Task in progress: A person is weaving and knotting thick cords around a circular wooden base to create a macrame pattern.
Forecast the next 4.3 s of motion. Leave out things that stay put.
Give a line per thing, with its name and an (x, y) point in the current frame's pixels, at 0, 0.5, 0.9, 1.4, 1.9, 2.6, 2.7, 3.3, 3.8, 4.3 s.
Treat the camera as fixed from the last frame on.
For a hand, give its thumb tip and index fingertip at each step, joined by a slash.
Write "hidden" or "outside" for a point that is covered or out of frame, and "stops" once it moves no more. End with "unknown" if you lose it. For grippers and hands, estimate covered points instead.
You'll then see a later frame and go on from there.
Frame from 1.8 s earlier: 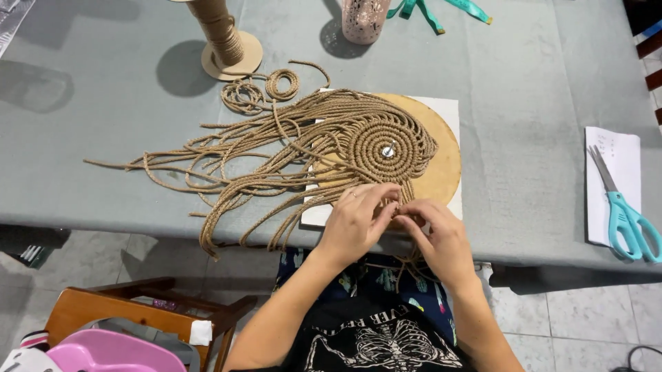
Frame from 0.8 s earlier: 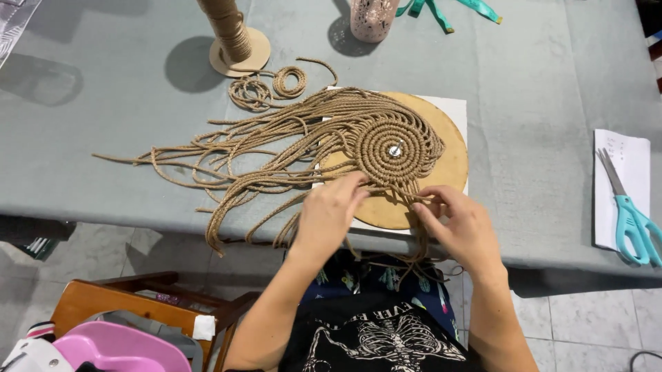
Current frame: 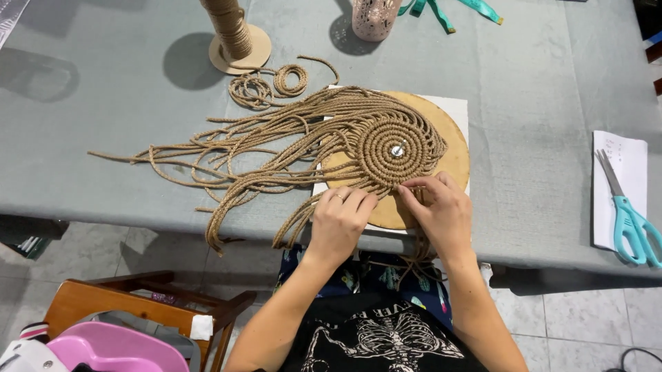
left hand: (369, 196)/(375, 198) (392, 196)/(393, 188) (410, 193)/(411, 183) (397, 208)/(394, 198) (381, 238)/(373, 209) (391, 197)/(385, 192) (389, 195)/(384, 191) (387, 189)/(383, 178) (387, 189)/(386, 183) (387, 200)/(380, 199)
right hand: (401, 190)/(405, 184) (420, 182)/(406, 185) (417, 190)/(418, 184) (406, 201)/(410, 197) (404, 197)/(409, 195) (405, 194)/(405, 184) (403, 190)/(403, 181) (400, 196)/(406, 191) (396, 193)/(401, 191) (403, 184)/(408, 183)

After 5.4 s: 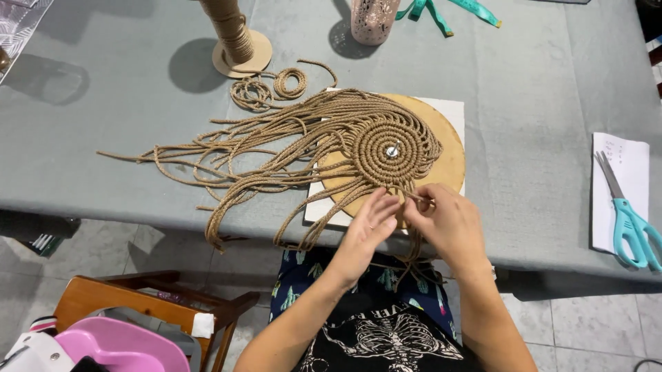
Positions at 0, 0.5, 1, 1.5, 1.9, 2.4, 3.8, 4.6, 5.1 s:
left hand: (397, 224)/(387, 191) (386, 185)/(401, 189) (400, 193)/(398, 186) (376, 271)/(379, 250) (406, 219)/(406, 195) (388, 198)/(388, 189) (408, 186)/(405, 181) (380, 249)/(359, 255) (386, 203)/(382, 199)
right hand: (406, 203)/(415, 199) (407, 215)/(404, 201) (406, 204)/(407, 198) (413, 204)/(414, 202) (406, 198)/(406, 201) (406, 198)/(406, 179) (416, 187)/(416, 174) (405, 194)/(408, 193) (411, 186)/(407, 184)

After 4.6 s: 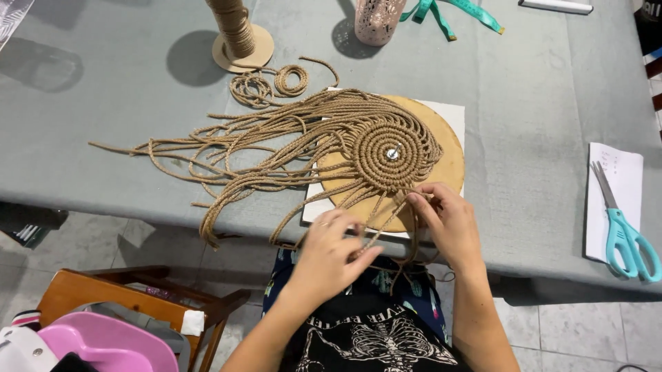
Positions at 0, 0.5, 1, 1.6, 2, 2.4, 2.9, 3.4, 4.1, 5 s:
left hand: (381, 251)/(359, 256) (387, 205)/(383, 201) (395, 200)/(389, 195) (391, 200)/(382, 188) (387, 192)/(380, 177) (399, 221)/(383, 182) (399, 225)/(405, 216) (402, 193)/(398, 187) (351, 280)/(344, 256) (383, 190)/(390, 192)
right hand: (407, 196)/(410, 195) (414, 189)/(409, 186) (405, 194)/(405, 186) (404, 193)/(411, 186) (407, 212)/(419, 207) (398, 206)/(400, 198) (416, 216)/(401, 202) (413, 195)/(413, 190) (411, 197)/(409, 199) (411, 199)/(409, 191)

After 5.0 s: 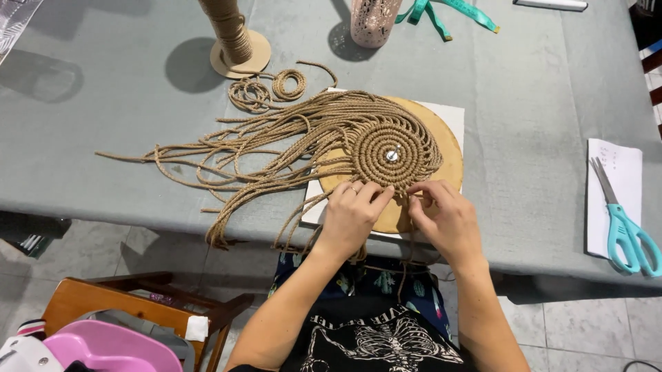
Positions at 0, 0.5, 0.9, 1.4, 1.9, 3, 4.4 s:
left hand: (382, 191)/(389, 192) (385, 225)/(378, 222) (391, 190)/(393, 185) (398, 194)/(397, 186) (399, 209)/(396, 198) (391, 207)/(385, 196) (392, 192)/(390, 185)
right hand: (411, 198)/(408, 191) (399, 191)/(405, 188) (405, 195)/(405, 192) (406, 195)/(407, 188) (403, 201)/(407, 201) (404, 201)/(408, 190) (397, 199)/(401, 194)

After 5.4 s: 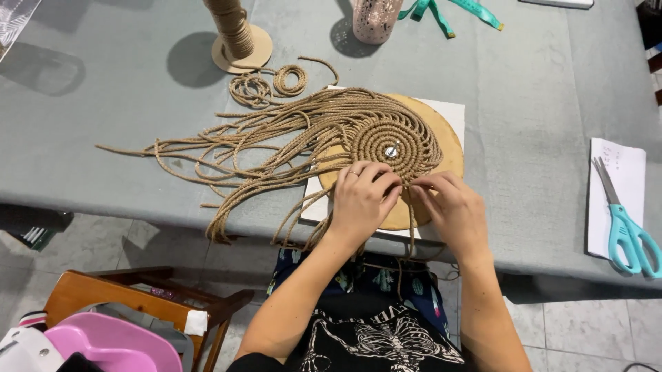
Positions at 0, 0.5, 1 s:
left hand: (399, 188)/(396, 183) (409, 244)/(392, 203) (416, 222)/(425, 220)
right hand: (413, 189)/(411, 184) (407, 215)/(415, 213) (429, 203)/(407, 196)

